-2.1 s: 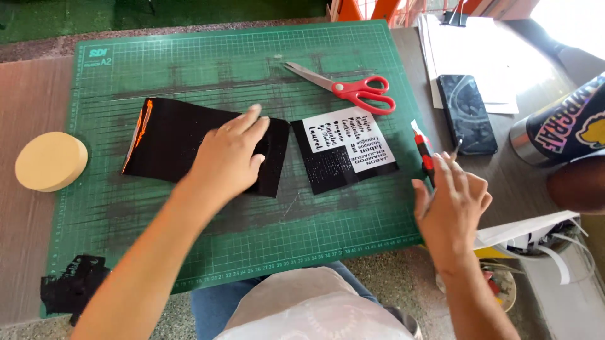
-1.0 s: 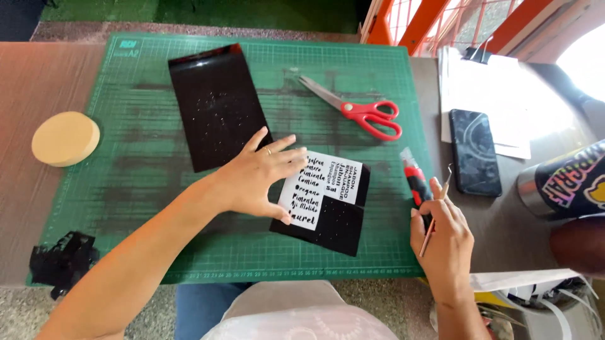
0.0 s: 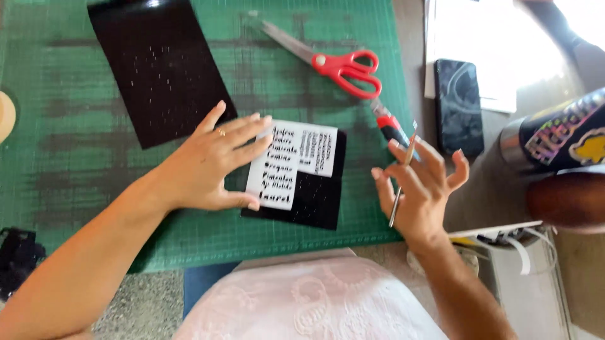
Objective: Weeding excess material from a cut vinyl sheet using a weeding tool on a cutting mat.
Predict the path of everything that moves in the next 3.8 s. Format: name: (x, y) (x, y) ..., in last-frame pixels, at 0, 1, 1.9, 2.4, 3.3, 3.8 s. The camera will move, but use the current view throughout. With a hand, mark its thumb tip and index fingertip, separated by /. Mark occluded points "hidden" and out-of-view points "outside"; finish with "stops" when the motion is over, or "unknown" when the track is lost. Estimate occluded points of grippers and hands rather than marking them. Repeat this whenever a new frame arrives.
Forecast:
thin metal weeding tool: (402, 181) (362, 222) (335, 210) (346, 204) (293, 227) (313, 209)
right hand: (377, 167)/(387, 181) (329, 201)/(322, 180) (309, 202)/(301, 187) (319, 194)/(320, 181) (279, 200)/(281, 209) (288, 187)/(291, 197)

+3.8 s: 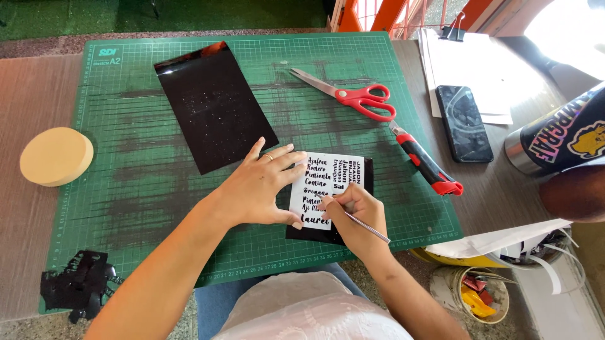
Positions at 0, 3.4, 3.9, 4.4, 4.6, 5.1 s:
thin metal weeding tool: (354, 217) hidden hidden hidden (409, 206) (358, 192)

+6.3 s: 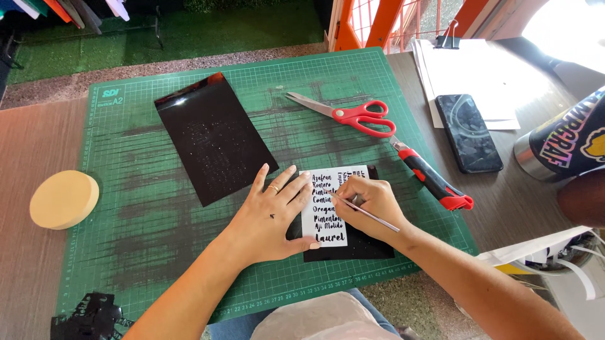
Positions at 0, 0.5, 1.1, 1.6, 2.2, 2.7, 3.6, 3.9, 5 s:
thin metal weeding tool: (360, 210) (367, 209) (362, 211) (366, 207) (332, 250) (366, 236) (362, 217) stops
right hand: (335, 199)/(343, 199) (339, 198)/(347, 198) (335, 202)/(344, 200) (338, 200)/(346, 199) (305, 235)/(315, 242) (334, 223)/(340, 221) (338, 204)/(343, 200) (338, 204)/(343, 202) (338, 204)/(342, 205)

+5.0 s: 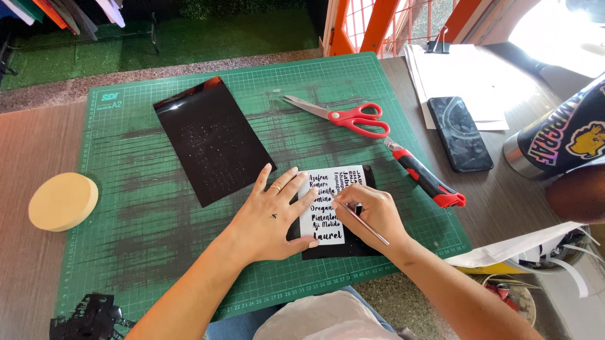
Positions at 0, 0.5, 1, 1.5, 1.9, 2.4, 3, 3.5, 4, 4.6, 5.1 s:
thin metal weeding tool: (355, 216) (357, 217) (358, 218) (361, 217) (363, 217) (366, 211) (363, 215) (361, 217) (368, 214) (364, 215) (361, 216)

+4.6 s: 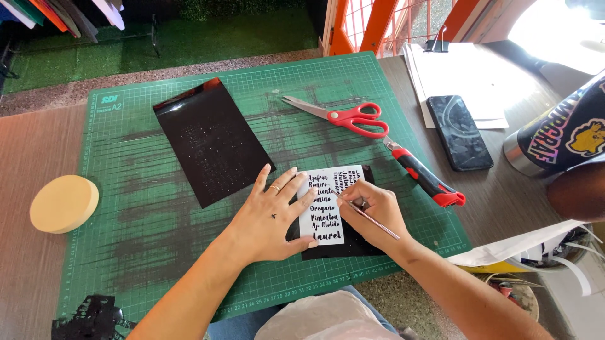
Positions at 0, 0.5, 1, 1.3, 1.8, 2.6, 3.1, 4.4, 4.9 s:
thin metal weeding tool: (364, 213) (361, 215) (370, 214) (328, 256) (360, 246) (365, 227) (365, 229) (372, 225) (333, 263)
right hand: (338, 202)/(344, 199) (339, 202)/(343, 201) (344, 201)/(349, 201) (300, 242)/(308, 243) (329, 223)/(332, 226) (345, 209)/(348, 209) (346, 211)/(349, 212) (349, 208)/(354, 210) (306, 244)/(314, 248)

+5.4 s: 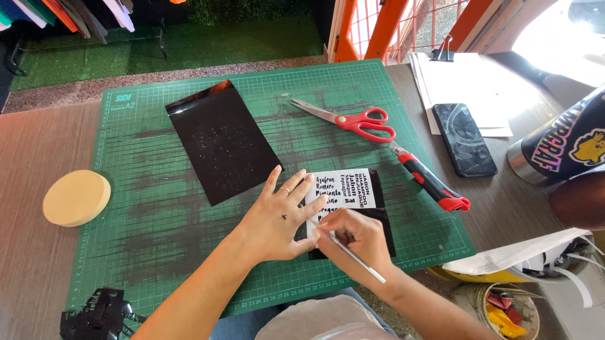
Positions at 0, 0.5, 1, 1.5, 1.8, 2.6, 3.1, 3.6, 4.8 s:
thin metal weeding tool: (347, 250) (352, 234) (351, 233) (357, 225) (363, 215) (354, 228) stops
left hand: (317, 242)/(325, 201) (320, 249)/(312, 175) (321, 248)/(311, 177) (321, 247)/(312, 177) (319, 246)/(313, 181) (320, 247)/(313, 190) (320, 247)/(314, 193) (318, 247)/(314, 185) (320, 246)/(313, 193)
right hand: (320, 231)/(325, 238) (332, 214)/(335, 214) (331, 215)/(334, 215) (334, 212)/(337, 215) (337, 199)/(339, 207) (334, 211)/(339, 213) stops

